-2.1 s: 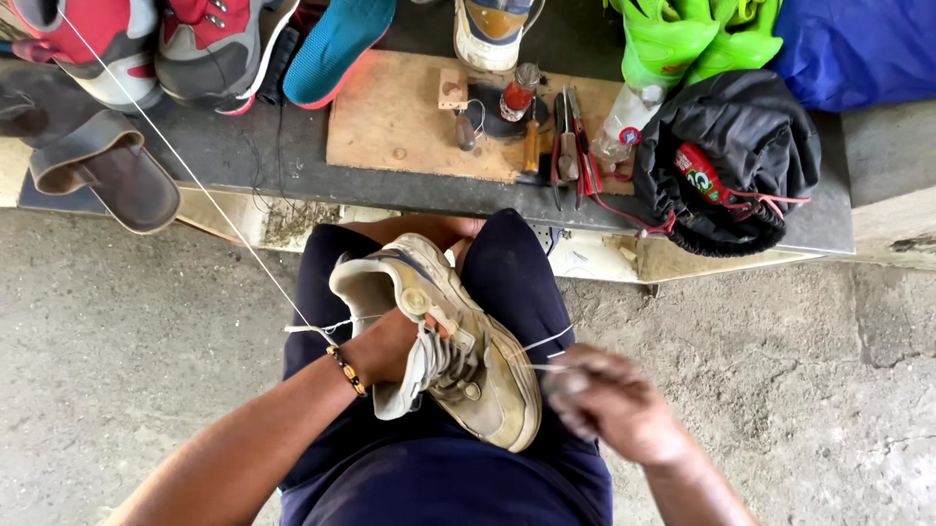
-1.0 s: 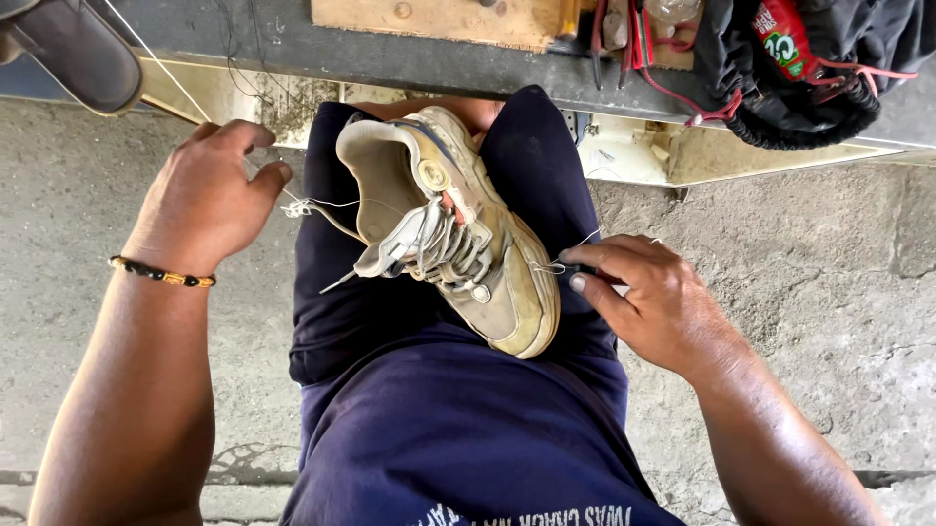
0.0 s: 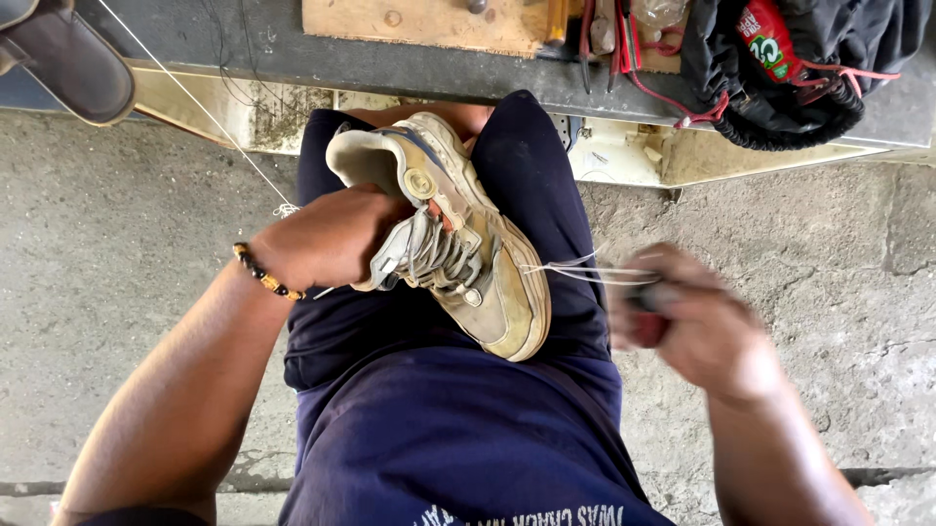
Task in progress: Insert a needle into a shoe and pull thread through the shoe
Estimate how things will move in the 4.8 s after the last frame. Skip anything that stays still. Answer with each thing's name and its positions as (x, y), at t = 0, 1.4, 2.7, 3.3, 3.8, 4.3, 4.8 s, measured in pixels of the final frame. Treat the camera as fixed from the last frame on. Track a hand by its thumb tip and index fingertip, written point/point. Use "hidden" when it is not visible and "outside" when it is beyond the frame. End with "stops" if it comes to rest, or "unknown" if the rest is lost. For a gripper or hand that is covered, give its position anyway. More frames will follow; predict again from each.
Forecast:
worn beige sneaker: (446, 237) (446, 234) (427, 230) (410, 224) (459, 242) (451, 235) (452, 236)
red-handled stitching awl: (645, 310) (583, 299) (545, 295) (564, 290) (580, 286) (565, 285) (559, 285)
white thread: (585, 270) (223, 132) (241, 156) (241, 156) (241, 156) (382, 218) (256, 159)
left hand: (397, 263)/(413, 251) (407, 182)/(393, 219) (473, 273)/(502, 256) (468, 297)/(496, 266) (401, 197)/(384, 185) (319, 208)/(336, 216) (456, 286)/(477, 253)
right hand: (660, 299)/(634, 274) (538, 326)/(556, 264) (556, 305)/(535, 288) (506, 320)/(514, 301) (567, 298)/(555, 277) (568, 298)/(562, 272) (550, 296)/(567, 282)

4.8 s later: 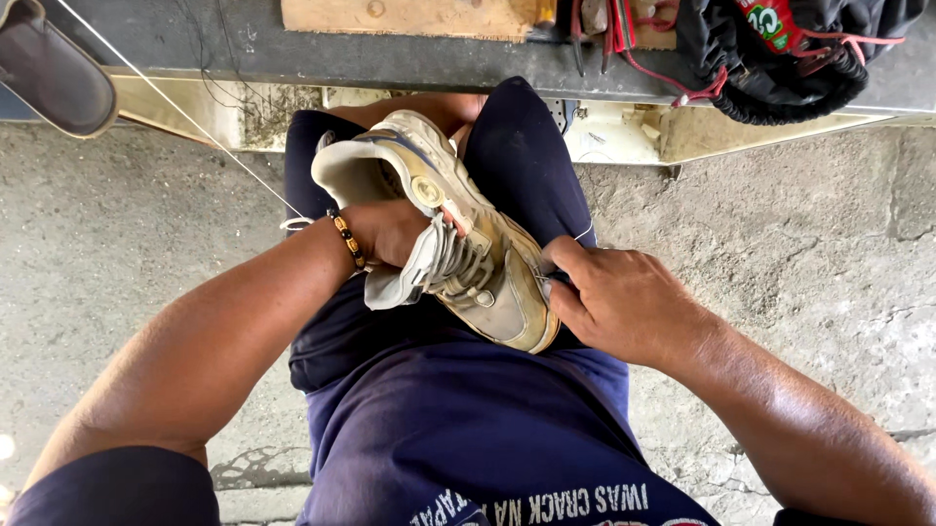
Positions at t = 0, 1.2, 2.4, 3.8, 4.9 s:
worn beige sneaker: (446, 231) (436, 230) (436, 230) (437, 230) (410, 226)
red-handled stitching awl: (556, 276) (559, 265) (568, 274) (564, 285) (569, 305)
white thread: (241, 164) (313, 206) (348, 203) (558, 223) (222, 184)
left hand: (453, 281)/(473, 245) (278, 188)/(259, 196) (318, 190)/(304, 170) (388, 213)/(345, 212) (460, 288)/(488, 258)
right hand: (547, 288)/(564, 273) (568, 272)/(553, 254) (578, 283)/(561, 265) (537, 283)/(560, 304) (556, 318)/(544, 279)

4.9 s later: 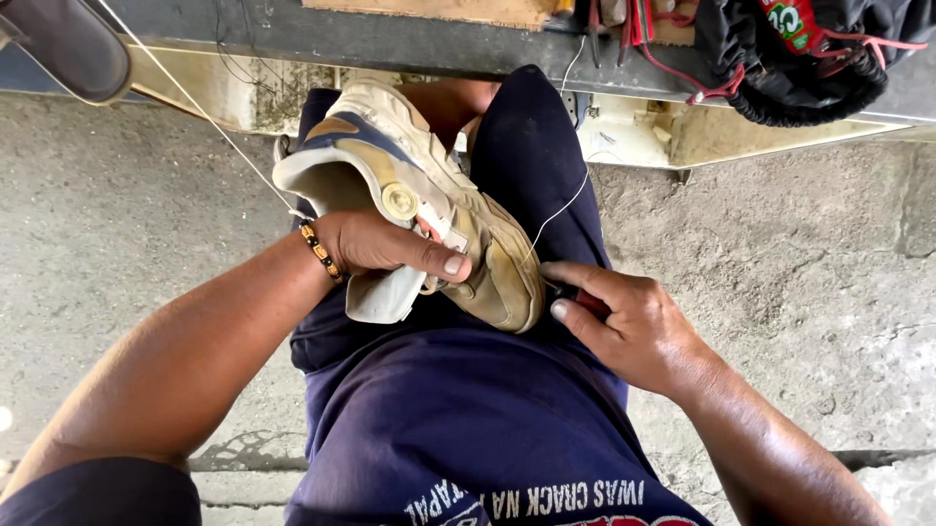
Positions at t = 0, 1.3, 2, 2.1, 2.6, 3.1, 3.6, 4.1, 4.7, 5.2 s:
worn beige sneaker: (417, 207) (405, 216) (451, 219) (453, 216) (452, 213) (453, 213) (454, 216) (453, 216) (460, 213) (452, 215)
red-handled stitching awl: (573, 295) hidden (589, 270) (590, 269) (589, 268) (591, 270) (590, 273) (587, 273) (583, 270) (576, 270)
white thread: (241, 153) (241, 153) (308, 191) (302, 189) (310, 188) (265, 170) (333, 190) (146, 111) (227, 66) (195, 68)
left hand: (465, 269)/(494, 243) (493, 298)/(511, 269) (222, 153)/(193, 127) (279, 175)/(272, 140) (345, 234)/(320, 228) (60, 148)/(83, 140) (327, 202)/(336, 175) (322, 191)/(338, 208) (357, 182)/(364, 185) (366, 175)/(411, 180)
right hand: (560, 307)/(549, 268) (503, 302)/(510, 288) (572, 284)/(559, 266) (572, 283)/(559, 264) (571, 281)/(560, 265) (572, 283)/(560, 265) (571, 285)/(562, 269) (570, 287)/(556, 264) (574, 285)/(565, 258) (565, 281)/(566, 258)

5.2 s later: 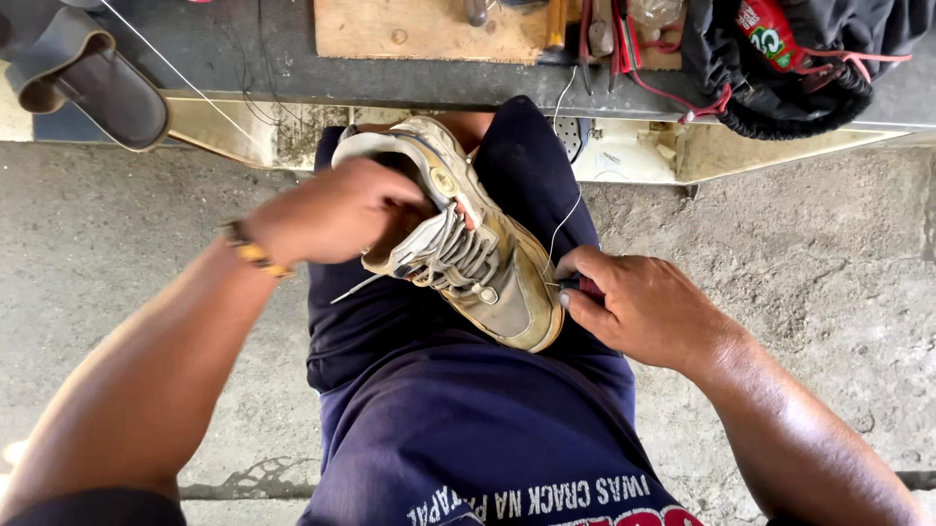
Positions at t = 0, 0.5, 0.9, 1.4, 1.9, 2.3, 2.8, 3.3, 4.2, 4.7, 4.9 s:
worn beige sneaker: (456, 237) (455, 243) (453, 238) (454, 236) (448, 234) (448, 234) (448, 234) (448, 233) (449, 228) (433, 224) (436, 231)
red-handled stitching awl: (578, 285) (569, 290) (607, 279) (637, 311) (580, 274) (590, 281) (779, 272) (570, 271) (614, 298) (577, 312) (589, 319)
white thread: (227, 117) (283, 147) (289, 149) (585, 280) (332, 212) (553, 244) (594, 243) (558, 195) (549, 205) stops
left hand: (377, 203)/(419, 206) (474, 252)/(505, 243) (430, 274)/(464, 254) (350, 253)/(377, 215) (314, 188)/(299, 177) (350, 233)/(355, 226) (289, 198)/(276, 225) (380, 245)/(415, 214) (382, 204)/(372, 182) (478, 308)/(472, 278) (486, 313)/(481, 297)
right hand: (568, 295)/(568, 274) (553, 301)/(580, 288) (562, 297)/(617, 281) (643, 295)/(610, 298) (581, 283)/(563, 260) (585, 288)/(570, 267) (850, 249)/(784, 223) (563, 282)/(545, 252) (601, 307)/(576, 279) (557, 319)/(545, 280) (570, 317)/(551, 284)

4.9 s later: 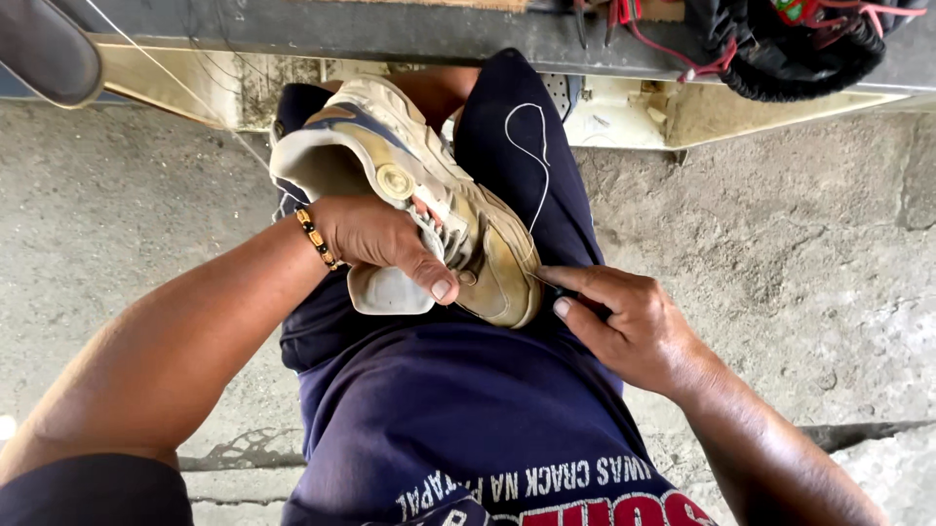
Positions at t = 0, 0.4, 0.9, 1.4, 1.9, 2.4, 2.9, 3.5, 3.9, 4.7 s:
worn beige sneaker: (412, 205) (414, 206) (406, 214) (395, 210) (395, 221) (436, 218) (439, 216) (439, 220) (433, 224) (438, 215)
red-handled stitching awl: (576, 298) (579, 301) (545, 297) (539, 290) (533, 284) (583, 268) (584, 267) (570, 275) (590, 276) (588, 283)
white thread: (546, 172) (546, 172) (546, 172) (546, 172) (546, 172) (274, 199) (268, 261) (231, 126) (231, 118) (357, 179)
left hand: (468, 295)/(463, 277) (479, 303)/(483, 282) (479, 307)/(494, 284) (479, 310)/(506, 272) (478, 301)/(502, 270) (275, 158)/(279, 149) (283, 236)/(297, 242) (439, 274)/(455, 262) (442, 251)/(472, 227) (300, 147)/(265, 176)
right hand: (557, 296)/(537, 261) (562, 297)/(539, 265) (545, 300)/(549, 301) (518, 313)/(520, 301) (530, 305)/(528, 281) (572, 278)/(552, 261) (569, 283)/(560, 248) (558, 288)/(579, 272) (556, 291)/(613, 283) (541, 308)/(573, 272)

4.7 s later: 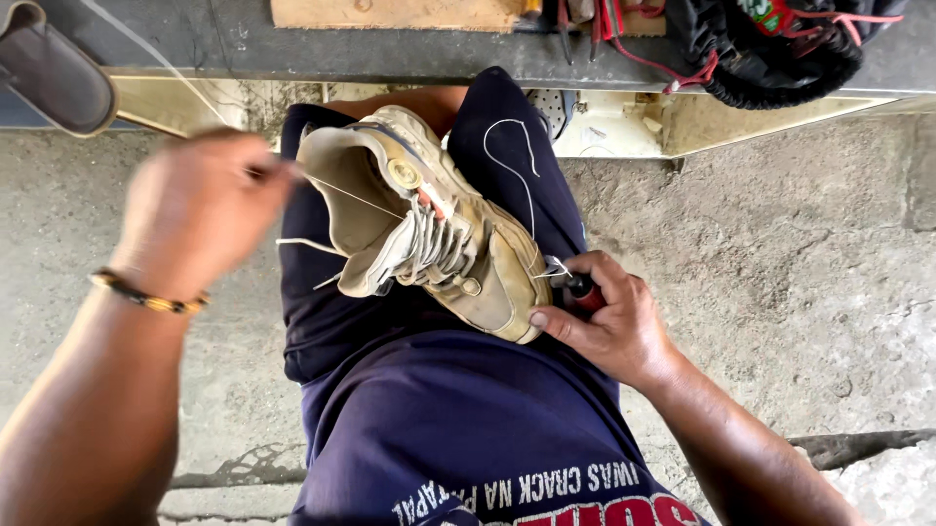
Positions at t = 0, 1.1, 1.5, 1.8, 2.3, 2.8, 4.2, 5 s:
worn beige sneaker: (431, 226) (427, 224) (427, 224) (427, 224) (427, 225) (424, 221) (414, 224) (402, 232)
red-handled stitching awl: (581, 289) (588, 280) (671, 294) (792, 242) (573, 276) (605, 267) (577, 314) (572, 293)
white thread: (348, 194) (345, 228) (575, 263) (558, 255) (572, 242) (243, 142) (232, 143) (232, 143)
left hand: (298, 165)/(266, 193) (304, 227)/(319, 223) (300, 209)/(316, 213) (300, 212)/(316, 219) (371, 243)/(351, 231) (318, 189)/(296, 188) (449, 291)/(474, 272) (461, 312)/(468, 303)
right hand: (535, 314)/(566, 279) (582, 288)/(568, 264) (682, 275)/(652, 306) (812, 229)/(824, 162) (543, 278)/(555, 293) (589, 276)/(579, 258) (566, 311)/(540, 284) (538, 327)/(528, 295)

